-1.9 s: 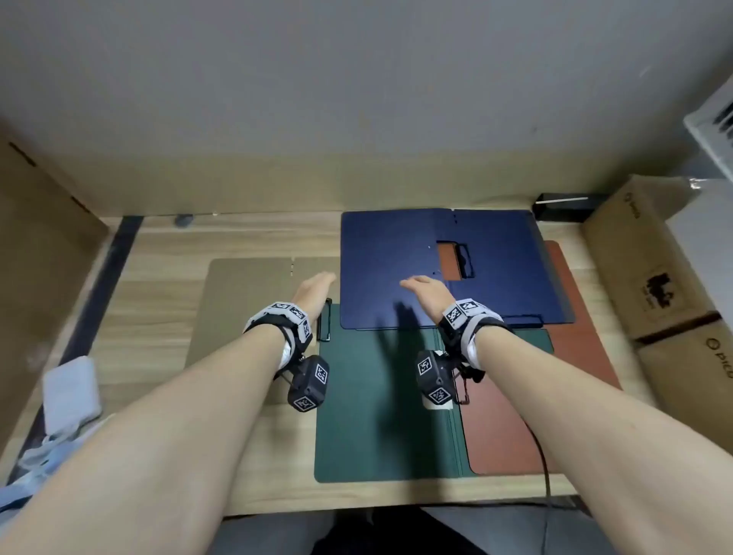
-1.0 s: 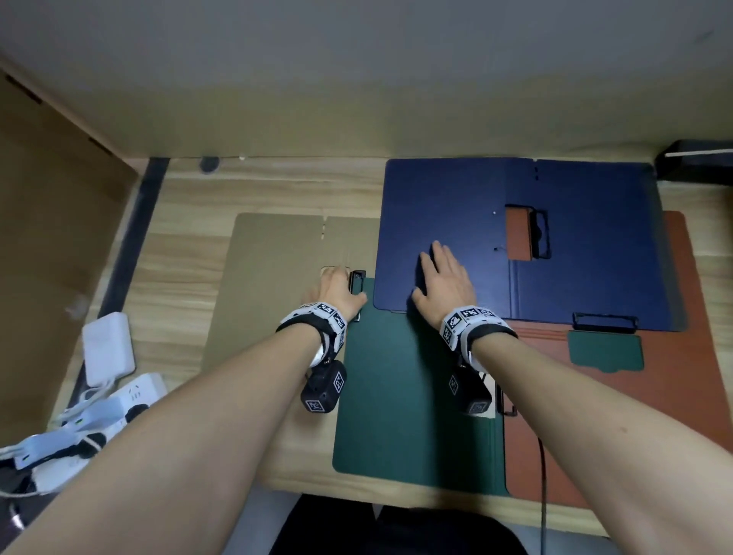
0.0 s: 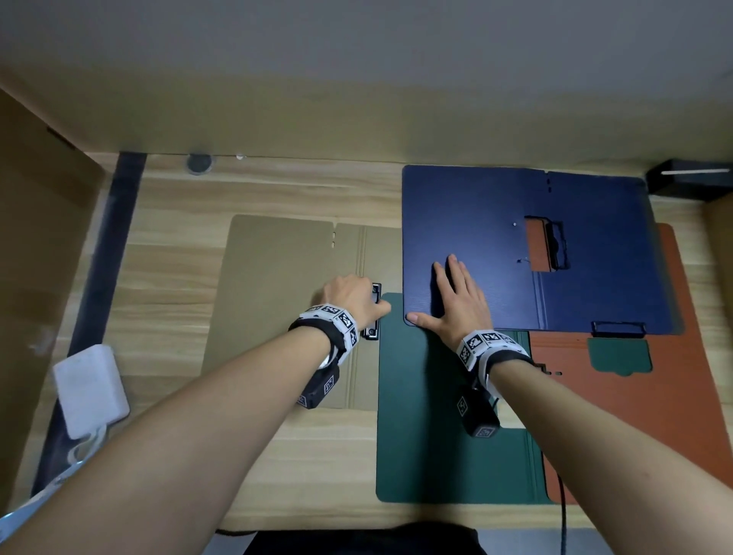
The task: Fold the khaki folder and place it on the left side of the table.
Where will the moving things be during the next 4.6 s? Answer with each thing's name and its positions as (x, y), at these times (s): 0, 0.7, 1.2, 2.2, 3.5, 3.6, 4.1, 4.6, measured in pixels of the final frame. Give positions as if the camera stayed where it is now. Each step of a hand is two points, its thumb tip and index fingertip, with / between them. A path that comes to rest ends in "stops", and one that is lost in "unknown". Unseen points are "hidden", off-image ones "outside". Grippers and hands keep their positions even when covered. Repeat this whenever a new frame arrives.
khaki folder: (315, 286) (286, 267) (269, 312) (211, 277) (313, 272) (300, 278) (267, 300) (266, 301)
left hand: (379, 303)/(362, 311) (326, 301)/(314, 307) (223, 321)/(213, 315) (87, 290)/(73, 269) (247, 316)/(242, 298) (238, 321)/(236, 305) (207, 351)/(198, 323) (247, 327)/(225, 292)
right hand: (409, 313)/(440, 262) (406, 313)/(436, 271) (329, 374)/(347, 311) (278, 331)/(281, 257) (345, 308)/(364, 285) (334, 319)/(362, 285) (297, 360)/(325, 302) (317, 357)/(347, 305)

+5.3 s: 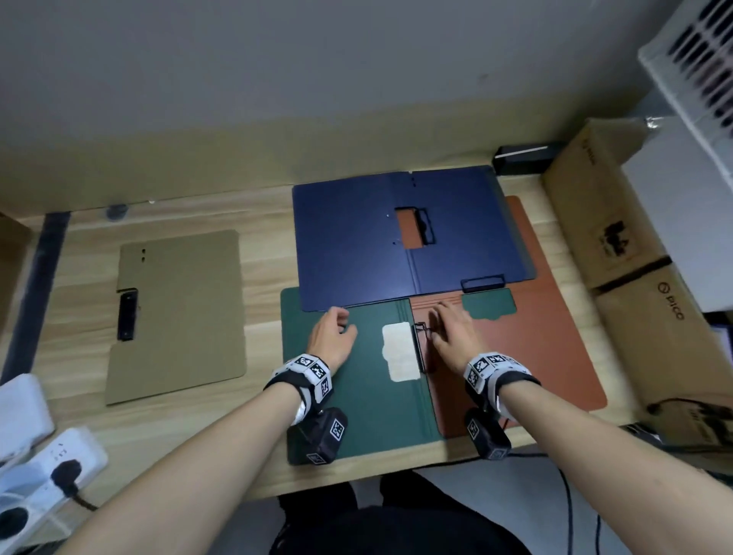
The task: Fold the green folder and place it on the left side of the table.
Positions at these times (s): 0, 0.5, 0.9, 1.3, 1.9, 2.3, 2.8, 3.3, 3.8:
green folder: (372, 372) (338, 358) (342, 358) (345, 355) (388, 405) (360, 382) (359, 385) (315, 399) (286, 419)
left hand: (352, 327)/(348, 317) (422, 329)/(406, 327) (435, 337)/(411, 343) (419, 342)/(407, 352) (373, 356)/(364, 367) (279, 400)/(245, 399) (284, 405)/(274, 402) (213, 430)/(208, 425) (172, 444)/(163, 443)
right hand: (433, 337)/(435, 308) (448, 337)/(443, 302) (438, 346)/(444, 303) (444, 349)/(451, 301) (445, 349)/(452, 302) (413, 366)/(410, 330) (417, 367)/(408, 334) (397, 369)/(398, 332) (359, 403)/(370, 352)

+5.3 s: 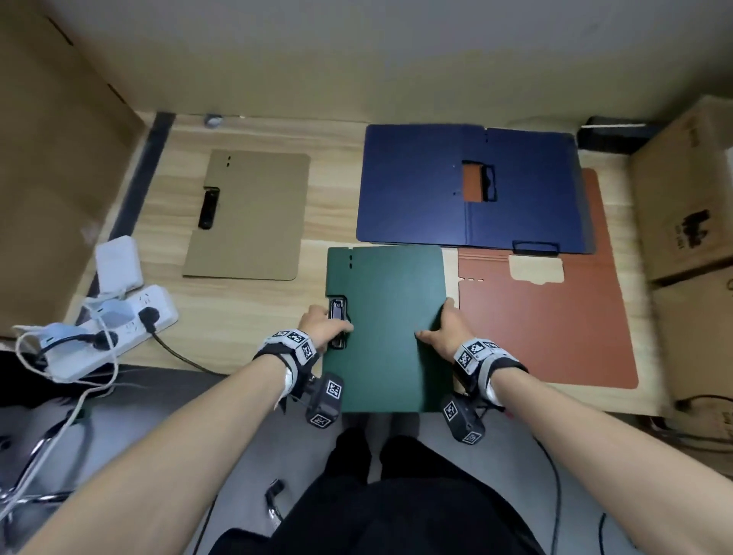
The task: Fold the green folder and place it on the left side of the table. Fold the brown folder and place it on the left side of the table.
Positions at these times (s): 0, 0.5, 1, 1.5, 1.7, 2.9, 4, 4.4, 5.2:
green folder: (387, 328) (381, 316) (310, 285) (259, 224) (250, 206) (254, 211) stops
brown folder: (544, 300) (544, 300) (544, 300) (544, 300) (544, 300) (544, 300) (517, 310) (519, 309) (506, 336)
left hand: (354, 328)/(328, 317) (335, 311)/(329, 305) (255, 275)/(261, 259) (204, 219)/(205, 209) (196, 207)/(194, 193) (252, 198)/(250, 168) (424, 242)/(463, 212) (436, 242)/(476, 216) (440, 242)/(478, 218)
right hand: (414, 336)/(437, 316) (405, 321)/(432, 295) (340, 295)/(363, 281) (291, 227)/(318, 201) (283, 217)/(308, 184) (347, 240)/(364, 214) (523, 259)/(523, 240) (525, 251)/(520, 236) (522, 279)/(515, 267)

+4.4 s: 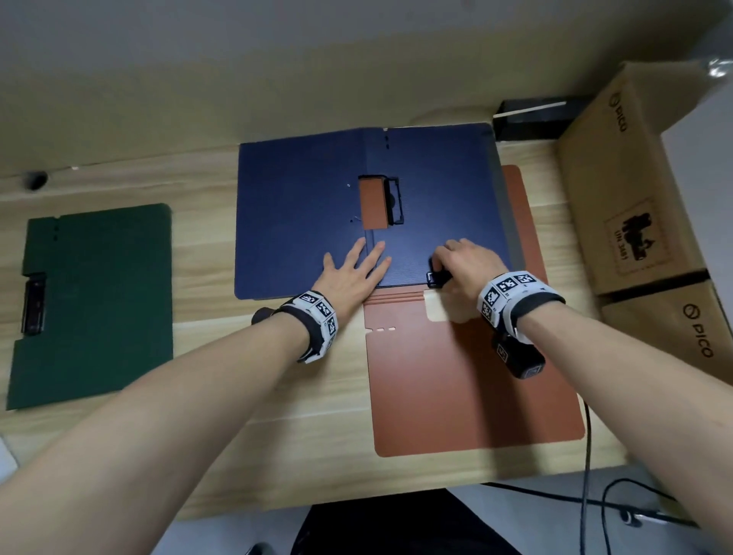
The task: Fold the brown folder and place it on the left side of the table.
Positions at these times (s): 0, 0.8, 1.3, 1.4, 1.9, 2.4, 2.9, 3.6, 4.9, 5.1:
brown folder: (464, 332) (455, 372) (451, 371) (452, 371) (444, 406) (404, 422) (389, 422) (377, 395) (411, 416) (418, 403)
left hand: (341, 295)/(383, 254) (345, 294)/(386, 255) (311, 339)/(329, 303) (305, 327)/(326, 293) (308, 330)/(331, 293) (265, 402)/(285, 360) (221, 465)/(215, 428) (236, 458)/(223, 447) (389, 387)/(385, 402) (357, 369)/(354, 375)
right hand: (447, 287)/(439, 267) (446, 328)/(438, 312) (448, 333)/(443, 315) (443, 333)/(444, 313) (429, 371)/(439, 347) (395, 384)/(407, 362) (378, 388)/(402, 380) (379, 373)/(399, 374) (481, 365)/(469, 389) (476, 372)/(473, 376)

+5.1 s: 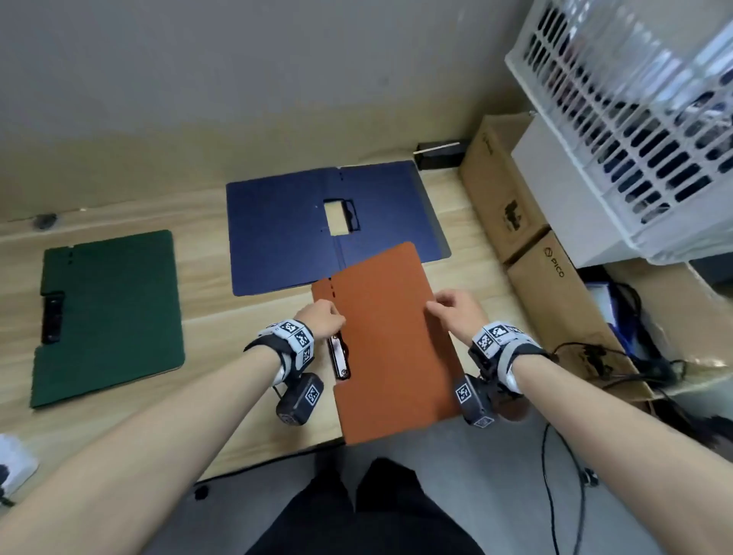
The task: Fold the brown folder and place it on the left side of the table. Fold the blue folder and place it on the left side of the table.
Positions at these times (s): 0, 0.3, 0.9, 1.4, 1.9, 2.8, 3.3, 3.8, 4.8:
brown folder: (389, 343) (382, 347) (320, 348) (228, 317) (144, 290) (95, 309) (102, 306) (113, 302) (113, 302)
blue folder: (332, 225) (332, 225) (332, 225) (332, 225) (332, 225) (332, 225) (332, 225) (343, 224) (336, 268)
dark gray folder: (435, 223) (435, 223) (435, 223) (435, 223) (435, 223) (435, 223) (435, 223) (435, 223) (436, 252)
left hand: (341, 321)/(339, 327) (337, 334)/(326, 330) (271, 319)/(261, 331) (178, 287)/(169, 302) (94, 303)/(93, 308) (24, 333)/(34, 326) (34, 329)/(46, 330) (102, 280)/(86, 248) (262, 343)/(266, 314)
right hand: (424, 304)/(424, 312) (414, 325)/(428, 324) (348, 328)/(370, 312) (269, 289)/(288, 283) (194, 260)/(213, 261) (149, 285)/(171, 288) (163, 281)/(189, 257) (278, 261)/(301, 235) (328, 323)/(318, 306)

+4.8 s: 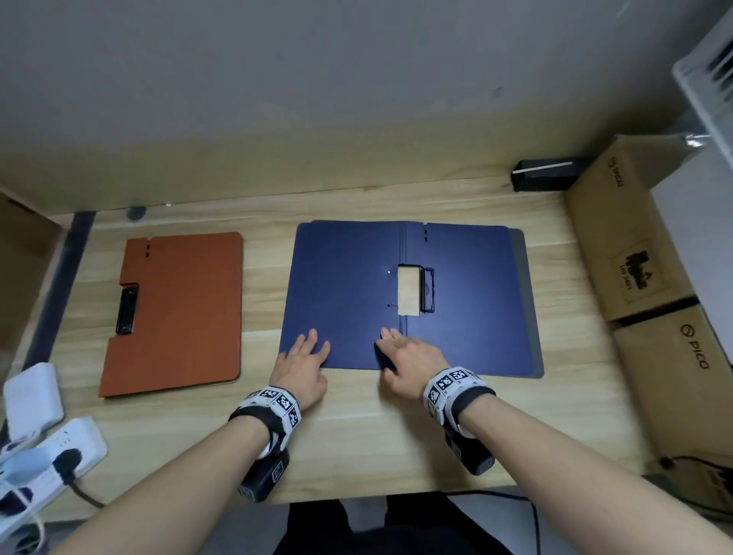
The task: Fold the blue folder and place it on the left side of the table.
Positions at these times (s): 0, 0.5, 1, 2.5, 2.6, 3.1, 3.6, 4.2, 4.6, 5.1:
blue folder: (404, 298) (409, 306) (413, 304) (407, 310) (409, 310) (412, 308) (409, 312) (406, 282) (420, 220) (343, 183)
dark gray folder: (526, 300) (457, 390) stops
left hand: (317, 373)/(325, 339) (330, 384)/(332, 366) (376, 319)/(374, 323) (425, 307)/(419, 308) (422, 318)/(420, 317) (439, 299)/(424, 301) (431, 386)/(431, 330) (425, 342)/(426, 306) (414, 192)/(416, 190) (289, 83)/(280, 102)
right hand: (389, 367)/(380, 342) (442, 365)/(421, 330) (499, 325)/(496, 304) (518, 287)/(531, 289) (521, 286)/(532, 289) (526, 288)/(540, 290) (516, 304)/(536, 300) (480, 313)/(494, 297) (516, 182)/(516, 224) (532, 143)/(512, 189)

